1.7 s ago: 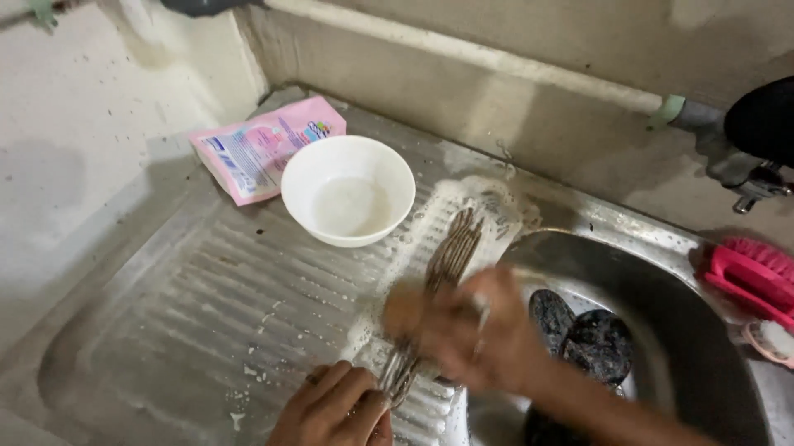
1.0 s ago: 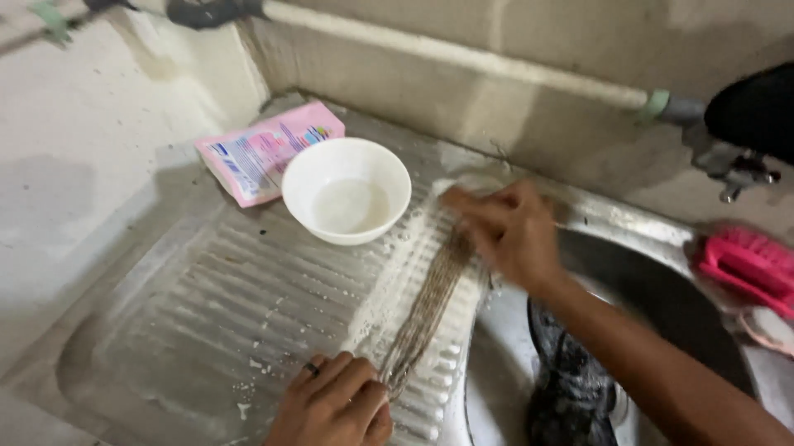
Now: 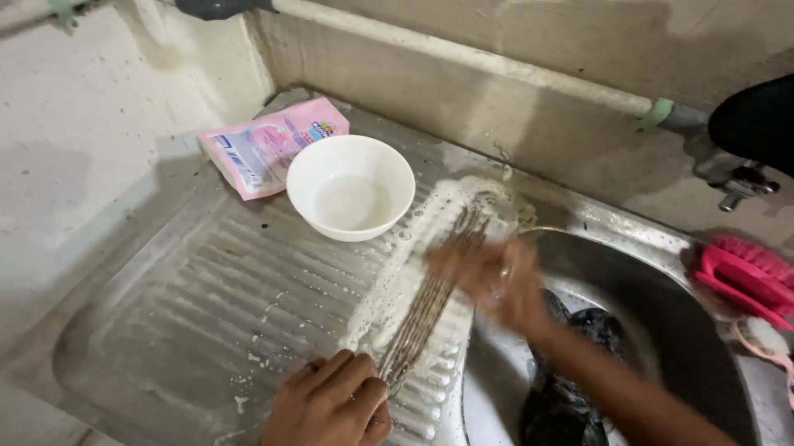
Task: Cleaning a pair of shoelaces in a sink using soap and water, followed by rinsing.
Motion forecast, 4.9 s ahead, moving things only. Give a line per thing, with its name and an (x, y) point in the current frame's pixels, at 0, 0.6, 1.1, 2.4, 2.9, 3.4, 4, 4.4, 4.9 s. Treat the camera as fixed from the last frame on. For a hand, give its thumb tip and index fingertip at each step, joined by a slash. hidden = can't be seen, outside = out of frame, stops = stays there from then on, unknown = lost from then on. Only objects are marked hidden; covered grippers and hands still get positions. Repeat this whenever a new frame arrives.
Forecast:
bundle of brown shoelaces: (426, 306) (428, 313) (441, 282) (453, 282) (436, 309) (436, 312) (452, 293) (447, 303) (405, 329)
brown wooden scrub brush: (459, 266) (474, 230) (418, 321) (428, 317) (492, 217) (495, 210) (426, 335) (558, 251) outside
left hand: (366, 401)/(363, 406) (369, 398)/(364, 407) (369, 399)/(360, 415) (373, 406)/(367, 412) (375, 404)/(372, 409) (373, 406)/(370, 412) (378, 408)/(370, 411) (380, 382)/(378, 383) (453, 266)/(484, 276)
right hand: (486, 278)/(471, 265) (490, 246)/(490, 228) (475, 293)/(457, 313) (462, 298)/(436, 294) (523, 209)/(477, 210) (488, 234)/(492, 215) (459, 335)/(433, 329) (566, 276)/(571, 248) outside/(534, 438)

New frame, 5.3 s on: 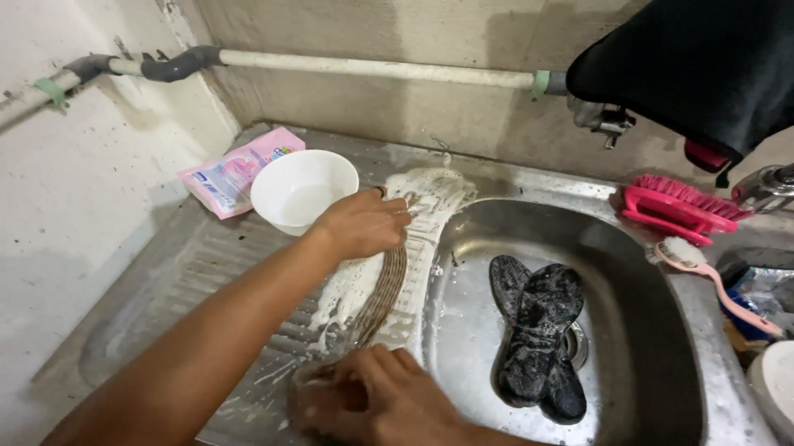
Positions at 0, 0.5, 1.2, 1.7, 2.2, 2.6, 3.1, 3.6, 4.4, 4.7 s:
bundle of brown shoelaces: (382, 292) (375, 317) (387, 275) (366, 261) (364, 265) (371, 247) (356, 294) (368, 274) (380, 266) (369, 276)
brown wooden scrub brush: (325, 399) (456, 304) (419, 315) (416, 223) (396, 207) (347, 287) (359, 258) (391, 209) (426, 187) (392, 241)
left hand: (385, 234)/(383, 241) (371, 258)/(371, 259) (339, 271)/(340, 278) (329, 314)/(331, 312) (319, 339)/(326, 325) (328, 347)/(337, 331) (329, 345)/(336, 338) (331, 360)/(341, 344) (312, 367)/(341, 344) (317, 381)/(343, 347)
right hand: (331, 438)/(312, 413) (464, 332)/(434, 307) (417, 338)/(399, 314) (424, 237)/(406, 225) (407, 226)/(377, 204) (354, 296)/(342, 288) (375, 259)/(369, 246) (395, 232)/(376, 212) (431, 200)/(436, 191) (421, 234)/(395, 256)

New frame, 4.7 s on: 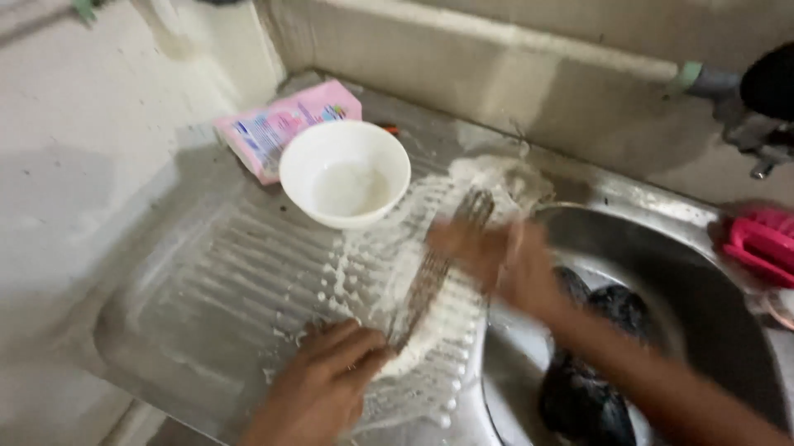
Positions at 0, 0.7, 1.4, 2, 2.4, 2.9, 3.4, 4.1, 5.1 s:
bundle of brown shoelaces: (428, 280) (428, 290) (457, 264) (445, 275) (434, 274) (433, 281) (456, 248) (439, 275) (463, 242)
brown wooden scrub brush: (457, 242) (452, 256) (429, 309) (510, 177) (495, 192) (475, 199) (414, 298) (542, 167) outside
left hand: (358, 391)/(392, 358) (357, 380)/(392, 362) (359, 381)/(398, 356) (367, 364)/(396, 352) (383, 348)/(378, 355) (391, 354)/(377, 367) (378, 358)/(371, 371) (377, 362)/(371, 374) (439, 295)/(419, 268)
right hand: (492, 239)/(457, 259) (447, 261)/(447, 276) (466, 292)/(441, 300) (499, 196)/(499, 184) (486, 222)/(490, 216) (472, 214)/(474, 196) (436, 279)/(441, 267) (535, 179)/(540, 171) outside

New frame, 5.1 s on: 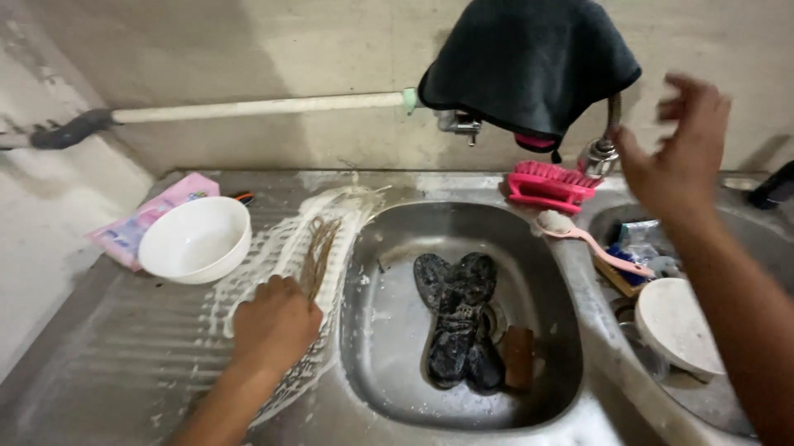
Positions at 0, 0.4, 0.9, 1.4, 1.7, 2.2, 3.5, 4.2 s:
bundle of brown shoelaces: (315, 260) (314, 268) (313, 260) (324, 264) (320, 261) (323, 264) (458, 309) (468, 282)
flexible metal faucet spout: (607, 139) (557, 207) (435, 216) (469, 224) (469, 224) (469, 224) (494, 216) (493, 211)
left hand: (306, 308)/(287, 293) (298, 314)/(299, 311) (294, 305)/(281, 304) (304, 318)/(311, 298) (296, 316)/(295, 296) (318, 311)/(307, 282) (440, 271)/(433, 284) (460, 239)/(474, 247)
right hand: (614, 129)/(655, 92) (556, 188)/(558, 176) (417, 213)/(439, 199) (514, 148)/(503, 165) (477, 129)/(472, 136) (483, 109)/(486, 100) (505, 195)/(510, 185) (451, 306)/(451, 281)

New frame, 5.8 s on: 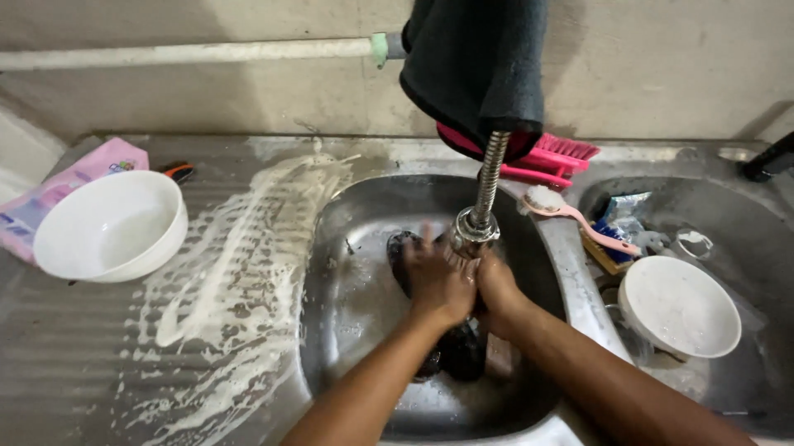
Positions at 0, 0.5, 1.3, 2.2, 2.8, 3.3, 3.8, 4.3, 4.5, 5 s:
bundle of brown shoelaces: (471, 282) (466, 285) (456, 281) (457, 296) (461, 292) hidden hidden hidden hidden hidden
left hand: (473, 255)/(468, 245) (432, 214)/(464, 229) (428, 228)/(455, 255) (449, 221)/(489, 248) (429, 227)/(445, 245) (480, 259)/(473, 237) (488, 253)/(490, 239) (481, 263)/(488, 259) (481, 263)/(491, 260) (489, 268)/(498, 269)
right hand: (466, 250)/(450, 271) (474, 250)/(464, 250) (434, 272)/(441, 271) (449, 260)/(440, 264) (454, 262)/(446, 277) (497, 222)/(447, 226) (511, 228)/(459, 226) (511, 225)/(459, 225) (518, 210)/(464, 211) (517, 231)/(459, 228)

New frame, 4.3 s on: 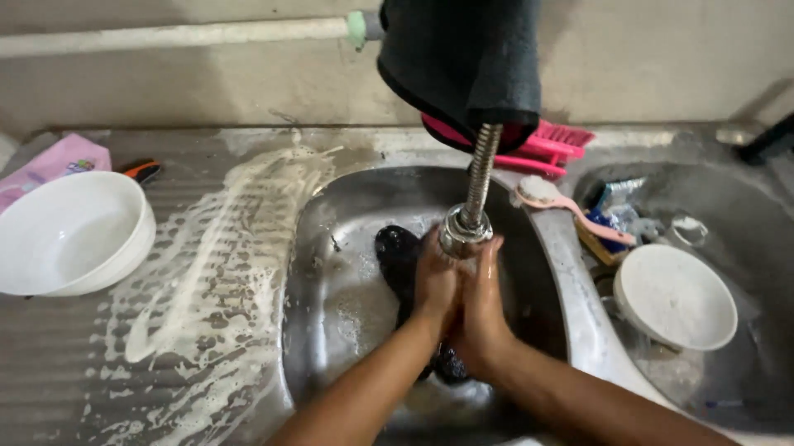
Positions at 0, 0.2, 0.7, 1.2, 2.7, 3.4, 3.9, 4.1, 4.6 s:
bundle of brown shoelaces: hidden hidden hidden hidden (429, 261) (434, 275) (439, 285) (459, 283) (443, 268)
left hand: (469, 252)/(476, 246) (468, 252)/(479, 248) (477, 258)/(486, 257) (459, 245)/(462, 233) (427, 223)/(435, 226) (408, 208)/(433, 223) (379, 215)/(421, 240) (449, 240)/(438, 230) (434, 221)/(427, 235)
right hand: (498, 213)/(444, 213) (504, 197)/(448, 199) (505, 218)/(444, 216) (505, 202)/(478, 206) (451, 247)/(440, 254) (423, 252)/(404, 235) (445, 239)/(423, 258) (453, 232)/(428, 257) (441, 262)/(427, 268)

